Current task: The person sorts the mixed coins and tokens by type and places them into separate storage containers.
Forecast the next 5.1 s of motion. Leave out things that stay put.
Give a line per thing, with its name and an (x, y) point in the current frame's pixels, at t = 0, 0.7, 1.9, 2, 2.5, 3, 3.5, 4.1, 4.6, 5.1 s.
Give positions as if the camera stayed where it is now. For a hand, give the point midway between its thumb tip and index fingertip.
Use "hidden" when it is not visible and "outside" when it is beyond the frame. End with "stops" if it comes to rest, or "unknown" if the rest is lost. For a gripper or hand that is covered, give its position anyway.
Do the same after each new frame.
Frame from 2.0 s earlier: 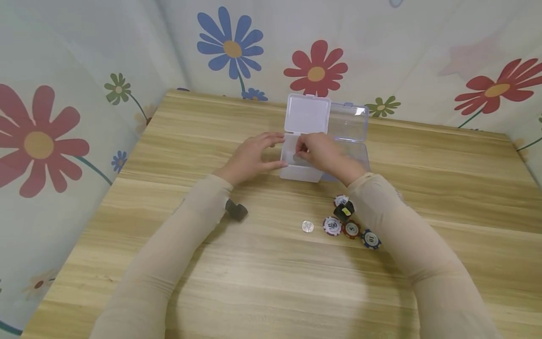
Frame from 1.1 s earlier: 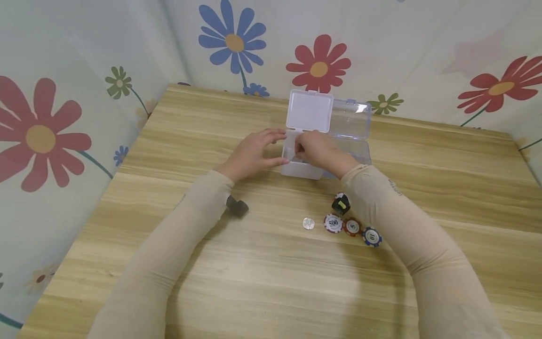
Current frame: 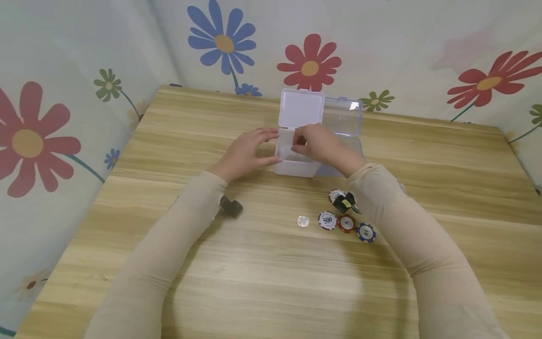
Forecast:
silver coin: (302, 221) (302, 221) (302, 221) (302, 221) (302, 221) (301, 221) (302, 220) (303, 220) (302, 221) (306, 208)
right hand: (288, 150) (294, 159) (303, 206) (302, 209) (297, 217) (296, 218) (297, 218) (298, 218) (297, 219) (302, 206)

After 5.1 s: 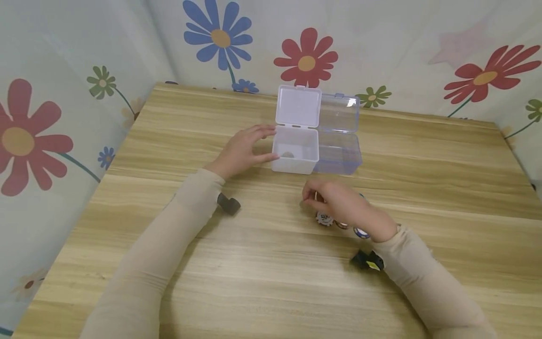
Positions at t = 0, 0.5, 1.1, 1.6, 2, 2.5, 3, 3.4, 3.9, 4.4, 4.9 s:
silver coin: (303, 204) (306, 187) (307, 159) (299, 151) (295, 152) hidden hidden hidden hidden hidden hidden
right hand: (299, 202) (302, 185) (303, 156) (294, 147) (289, 148) (287, 149) (287, 151) (287, 152) (284, 146) (286, 143) (300, 142)

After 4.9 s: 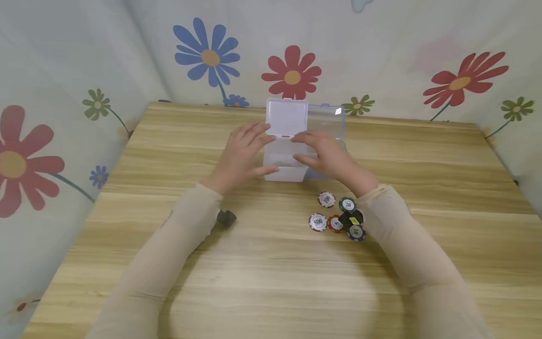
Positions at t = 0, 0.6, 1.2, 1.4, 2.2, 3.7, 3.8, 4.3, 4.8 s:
purple and white 500 poker chip: (318, 222) (318, 222) (318, 222) (318, 222) (317, 222) (313, 208) (313, 206) (311, 192) (314, 172)
left hand: (271, 154) (291, 169) (306, 186) (310, 191) (314, 214) (309, 207) (309, 205) (307, 190) (309, 172)
right hand: (288, 150) (315, 150) (332, 155) stops

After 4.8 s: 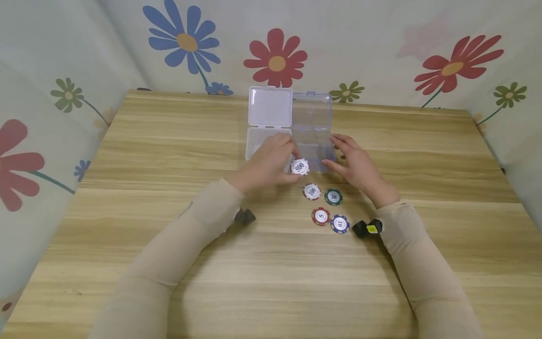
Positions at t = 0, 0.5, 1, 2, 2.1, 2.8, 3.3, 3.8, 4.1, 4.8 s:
purple and white 500 poker chip: (300, 167) (303, 150) (307, 148) (302, 160) stops
left hand: (294, 168) (297, 152) (301, 150) (301, 148) (301, 148) (315, 167) (322, 202) (316, 214) stops

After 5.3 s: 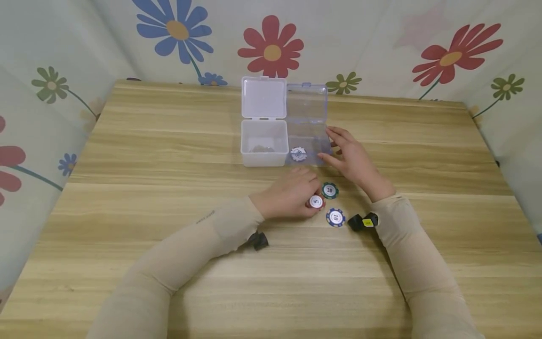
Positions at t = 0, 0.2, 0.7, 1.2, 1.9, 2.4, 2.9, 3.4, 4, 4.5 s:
red 5 poker chip: (316, 202) (316, 200) (314, 187) (310, 171) (307, 153) (308, 146) (312, 142) (317, 143) (316, 152) (313, 152)
left hand: (311, 201) (311, 199) (310, 188) (305, 171) (302, 153) (302, 147) (306, 144) (309, 145) stops

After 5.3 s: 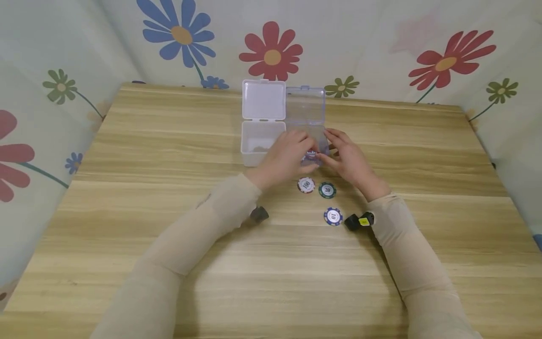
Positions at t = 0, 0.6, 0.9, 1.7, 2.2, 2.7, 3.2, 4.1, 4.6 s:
white 100 poker chip: (306, 185) (306, 185) (306, 185) (306, 185) (305, 185) (306, 184) (308, 181) (300, 164) (300, 154)
left hand: (310, 160) (306, 176) (305, 181) (301, 184) (299, 186) (301, 185) (301, 183) (294, 166) (293, 156)

